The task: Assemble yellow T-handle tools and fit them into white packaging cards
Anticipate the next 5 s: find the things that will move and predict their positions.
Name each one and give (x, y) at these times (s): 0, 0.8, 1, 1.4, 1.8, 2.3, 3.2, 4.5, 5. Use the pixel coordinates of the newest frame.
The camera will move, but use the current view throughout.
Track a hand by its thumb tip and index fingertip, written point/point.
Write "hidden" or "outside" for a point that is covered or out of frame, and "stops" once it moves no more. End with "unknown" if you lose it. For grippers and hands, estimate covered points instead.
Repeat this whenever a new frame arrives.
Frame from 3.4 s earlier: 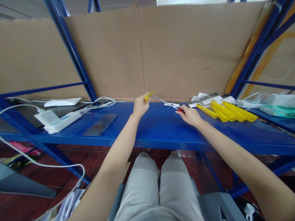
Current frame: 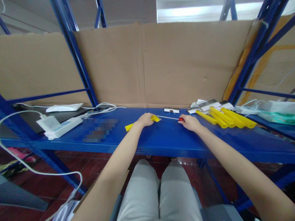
yellow T-handle scraper: (143, 122) (147, 122) (148, 122) (148, 122) (149, 123) stops
left hand: (152, 121)/(155, 116) (155, 122)/(158, 116) (156, 122)/(157, 116) (156, 122)/(157, 117) (157, 123)/(158, 118) (158, 123)/(158, 119) stops
right hand: (179, 121)/(179, 120) (180, 118)/(181, 118) (180, 118)/(181, 117) (180, 118)/(180, 116) (175, 114)/(173, 116) (172, 114)/(170, 115) (173, 114)/(169, 113) (166, 119)/(165, 121) (168, 121)/(163, 124)

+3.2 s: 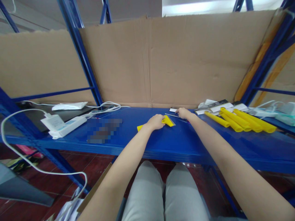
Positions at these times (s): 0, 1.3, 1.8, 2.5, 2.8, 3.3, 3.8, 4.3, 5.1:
yellow T-handle scraper: (155, 124) (156, 123) (156, 123) (156, 123) (156, 123) (157, 123) (160, 122) (163, 123) (162, 122)
left hand: (164, 124)/(165, 120) (165, 124)/(168, 121) (164, 124)/(166, 121) (165, 124)/(169, 120) (165, 124)/(168, 120) (165, 124)/(169, 121) (169, 124)/(172, 116) (169, 125)/(176, 122) (168, 124)/(174, 120)
right hand: (180, 114)/(175, 113) (173, 120)/(172, 122) (175, 122)/(169, 125) (175, 121)/(168, 124) (175, 121)/(168, 124) (175, 119)/(169, 118) (173, 120)/(171, 115) (174, 120)/(173, 115) (193, 112)/(189, 112)

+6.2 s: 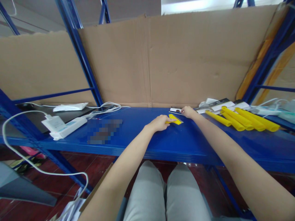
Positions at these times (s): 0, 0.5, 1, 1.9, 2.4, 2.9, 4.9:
left hand: (168, 124)/(174, 120) (169, 124)/(175, 120) (168, 124)/(175, 120) (169, 110)/(168, 101) (168, 117)/(169, 112) (167, 120)/(169, 114) (170, 121)/(173, 118)
right hand: (182, 112)/(180, 113) (182, 114)/(182, 114) (185, 112)/(183, 114) (182, 103)/(181, 104) (175, 107)/(175, 107) (170, 113)/(171, 112) (168, 114)/(169, 113)

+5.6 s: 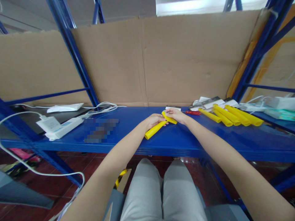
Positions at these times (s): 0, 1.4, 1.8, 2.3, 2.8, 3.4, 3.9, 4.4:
yellow T-handle scraper: (158, 126) (157, 126) (157, 125) (154, 124) (154, 124) stops
red-handled screwdriver: (185, 112) (186, 113) (181, 108) (185, 104) (184, 108) (184, 107) stops
left hand: (166, 120)/(168, 118) (165, 120)/(165, 116) (163, 119)/(164, 115) (158, 117)/(159, 113) (158, 117)/(158, 112) (159, 117)/(157, 112) (160, 117)/(158, 112) (157, 115)/(156, 109)
right hand: (164, 115)/(164, 113) (185, 114)/(186, 113) (181, 109)/(182, 110) (189, 106)/(187, 105) (188, 108)/(187, 108) (188, 107)/(187, 107) (188, 107)/(187, 107) (189, 104)/(184, 104)

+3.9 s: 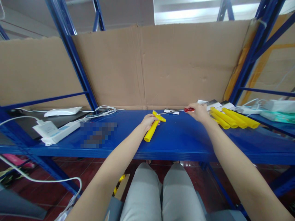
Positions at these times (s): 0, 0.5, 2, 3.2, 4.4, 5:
yellow T-handle scraper: (153, 127) (151, 126) (151, 127) (150, 127) (148, 118) (146, 116)
left hand: (158, 120)/(156, 115) (156, 118)/(154, 112) (155, 119)/(154, 114) (154, 119)/(154, 115) (153, 113)/(152, 103) (151, 112)/(152, 104)

